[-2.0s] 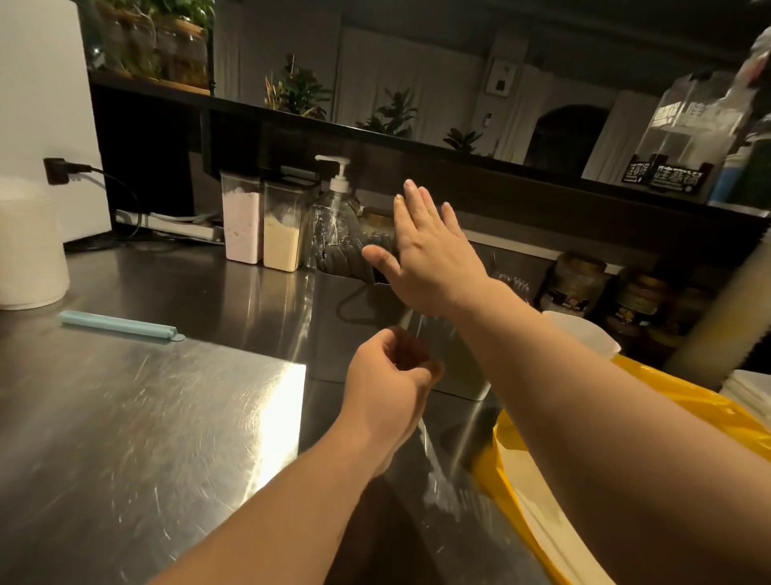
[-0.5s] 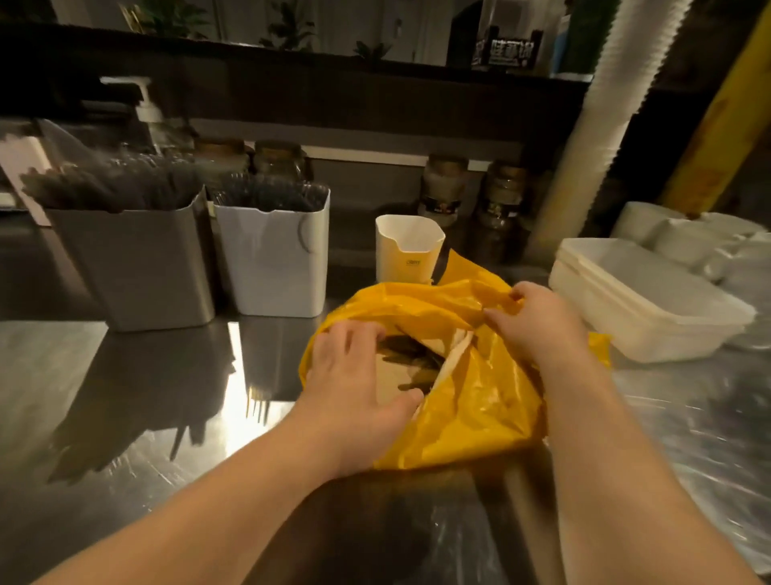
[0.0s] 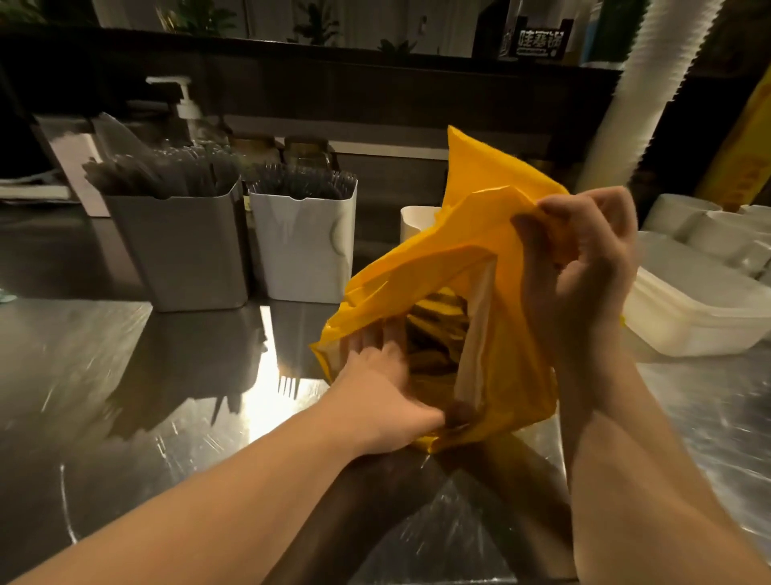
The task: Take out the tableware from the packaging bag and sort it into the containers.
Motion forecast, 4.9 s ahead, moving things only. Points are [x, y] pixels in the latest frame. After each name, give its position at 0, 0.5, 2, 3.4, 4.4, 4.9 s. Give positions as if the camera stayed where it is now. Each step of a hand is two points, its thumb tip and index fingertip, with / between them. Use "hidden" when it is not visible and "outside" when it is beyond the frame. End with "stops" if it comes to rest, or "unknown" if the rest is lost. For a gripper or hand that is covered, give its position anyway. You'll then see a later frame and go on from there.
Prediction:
yellow plastic bag: [464, 308] [470, 339] [502, 338] [447, 334] stops
bunch of dark plastic cutlery: hidden hidden [419, 347] [329, 316] [322, 291] [336, 259]
small clear plastic spoon: hidden hidden hidden [377, 330] [442, 196] [439, 227]
left hand: [454, 409]/[404, 342] [445, 409]/[414, 314] [410, 354]/[415, 341] [347, 324]/[337, 331] [326, 311]/[320, 332] [347, 269]/[353, 296]
right hand: [527, 208]/[542, 199] [534, 273]/[551, 229] [469, 287]/[462, 275] [401, 347]/[389, 336] [467, 206]/[463, 195] [445, 223]/[434, 214]

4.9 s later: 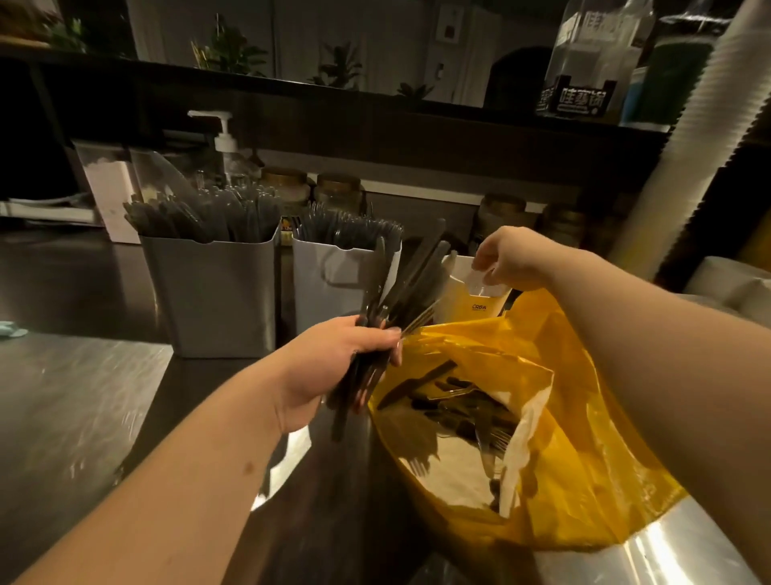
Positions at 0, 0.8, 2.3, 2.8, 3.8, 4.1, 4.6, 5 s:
bunch of dark plastic cutlery: [385, 320] [382, 316] [386, 318] [372, 315] [386, 310] [393, 304] [388, 318] [386, 333]
small clear plastic spoon: hidden hidden hidden [421, 332] [465, 272] hidden hidden hidden
left hand: [397, 332]/[403, 363] [395, 317]/[407, 346] [398, 344]/[408, 351] [400, 324]/[407, 332] [407, 315]/[417, 337] [407, 319]/[421, 334] [399, 320]/[415, 345] [414, 332]/[419, 348]
right hand: [487, 276]/[474, 266] [504, 250]/[483, 236] [388, 363]/[381, 349] [473, 275]/[457, 277] [453, 239]/[452, 240] [448, 305]/[437, 270] [412, 314]/[402, 318] [482, 290]/[460, 296]

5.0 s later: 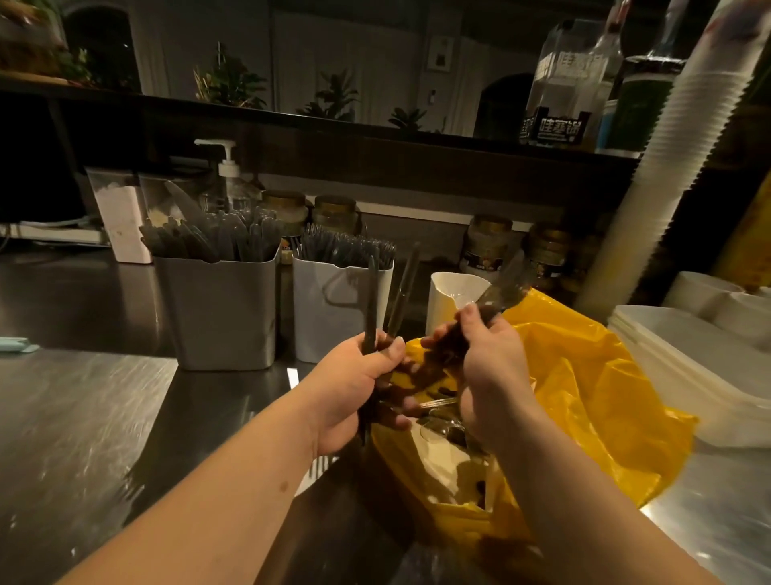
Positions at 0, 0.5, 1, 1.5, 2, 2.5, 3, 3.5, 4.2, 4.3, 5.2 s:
bunch of dark plastic cutlery: [379, 344] [390, 361] [383, 341] [389, 356] [442, 309] [394, 339] [316, 285] [275, 267] [277, 246] [270, 218] [252, 223]
dark plastic fork: hidden hidden hidden hidden hidden hidden [432, 304] [361, 192] hidden hidden hidden
left hand: [406, 343]/[410, 357] [415, 363]/[420, 380] [388, 337]/[405, 345] [400, 352]/[412, 360] [375, 323]/[398, 332] [424, 331]/[419, 331] [328, 283]/[330, 284] [297, 262]/[307, 275] [289, 276]/[267, 268] [280, 283]/[259, 277] [270, 299]/[269, 295]
right hand: [467, 303]/[448, 308] [434, 347]/[424, 326] [437, 313]/[422, 328] [441, 339]/[423, 322] [426, 326]/[420, 337] [386, 360]/[380, 345] [438, 267]/[418, 254] [339, 217]/[378, 136] [237, 245]/[247, 263] [243, 193]/[248, 210] [237, 178]/[245, 172]

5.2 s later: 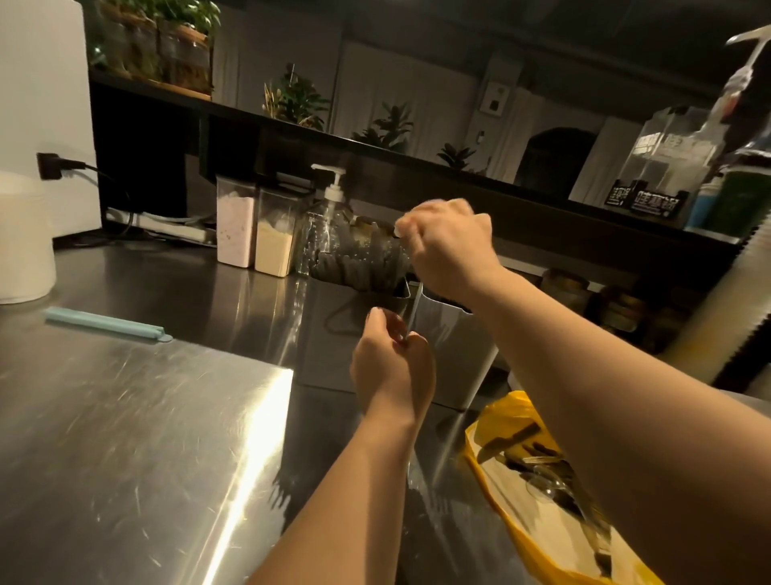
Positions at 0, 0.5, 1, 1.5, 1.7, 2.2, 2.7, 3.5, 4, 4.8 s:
yellow plastic bag: [566, 495] [689, 520] [675, 501] [713, 487] [714, 473] [674, 491] [672, 490] [761, 516] [707, 536] [752, 520]
bunch of dark plastic cutlery: hidden hidden hidden hidden hidden [596, 490] [596, 474] [533, 446] [529, 439] [555, 421]
left hand: [399, 333]/[403, 329] [558, 456]/[564, 445] [603, 514]/[549, 435] [601, 525]/[580, 461] [594, 531]/[579, 450] [601, 507]/[597, 469] [572, 491]/[586, 448] [558, 467]/[546, 451] [553, 450]/[544, 452] [575, 423]/[563, 428]
right hand: [398, 220]/[396, 213] [676, 355]/[676, 354] [671, 418]/[666, 412] [736, 411]/[711, 397] [740, 416]/[726, 394] [678, 412]/[669, 404] [674, 422]/[675, 418] [688, 394]/[667, 368] [636, 490]/[615, 472] [668, 385]/[666, 379]

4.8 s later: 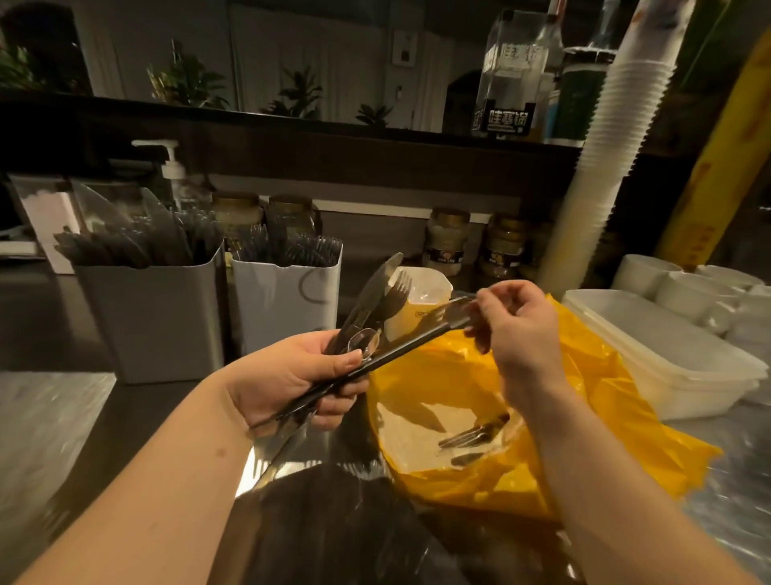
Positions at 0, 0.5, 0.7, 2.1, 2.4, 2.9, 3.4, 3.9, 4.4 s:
bunch of dark plastic cutlery: [355, 356] [342, 311] [344, 313] [354, 310] [355, 309] [338, 313] [349, 315] stops
small clear plastic spoon: [451, 309] [421, 288] hidden hidden hidden hidden hidden hidden hidden
small clear plastic spoon: [360, 343] [345, 294] [349, 296] [421, 288] hidden hidden hidden hidden hidden
left hand: [371, 353]/[368, 361] [356, 302]/[359, 301] [359, 301]/[360, 296] [374, 313]/[369, 304] [374, 315]/[371, 297] [350, 296]/[365, 297] [365, 304]/[366, 288] [368, 304]/[375, 296] [367, 301]/[373, 290]
right hand: [485, 293]/[483, 289] [420, 271]/[429, 267] [440, 225]/[435, 235] [428, 279]/[431, 276] [392, 218]/[391, 221] [362, 295]/[349, 303] [359, 302]/[347, 310] [354, 294]/[347, 301] [418, 230]/[407, 229]

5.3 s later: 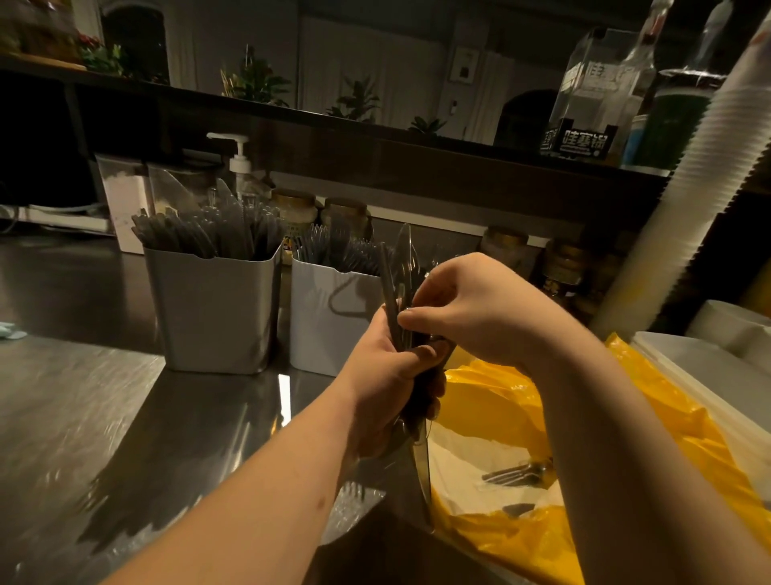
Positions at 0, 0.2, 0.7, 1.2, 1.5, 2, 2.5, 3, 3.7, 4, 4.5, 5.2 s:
bunch of dark plastic cutlery: [407, 338] [409, 337] [409, 337] [411, 334] [411, 334] [414, 336] [435, 355] [449, 358] [438, 356] [433, 347] [427, 341] [414, 332]
small clear plastic spoon: [439, 272] [425, 279] [430, 281] [532, 300] [472, 289] hidden hidden hidden hidden hidden hidden hidden
small clear plastic spoon: hidden hidden hidden hidden hidden hidden hidden hidden hidden [480, 275] [497, 308] [470, 310]
left hand: [447, 346]/[435, 313] [447, 347]/[433, 319] [440, 349]/[434, 314] [429, 335]/[435, 318] [427, 330]/[430, 307] [435, 331]/[445, 307] [451, 349]/[461, 300] [461, 364]/[473, 305] [457, 361]/[471, 312] [449, 355]/[467, 328] [439, 346]/[453, 326] [426, 331]/[439, 308]
right hand: [397, 309]/[405, 312] [389, 312]/[398, 320] [407, 314]/[405, 320] [551, 236]/[522, 248] [463, 267]/[470, 282] [467, 261]/[461, 253] [441, 315]/[414, 312] [444, 338]/[415, 323] [459, 289]/[443, 293] [479, 269]/[460, 267] [500, 265]/[474, 268] [463, 295]/[455, 293]

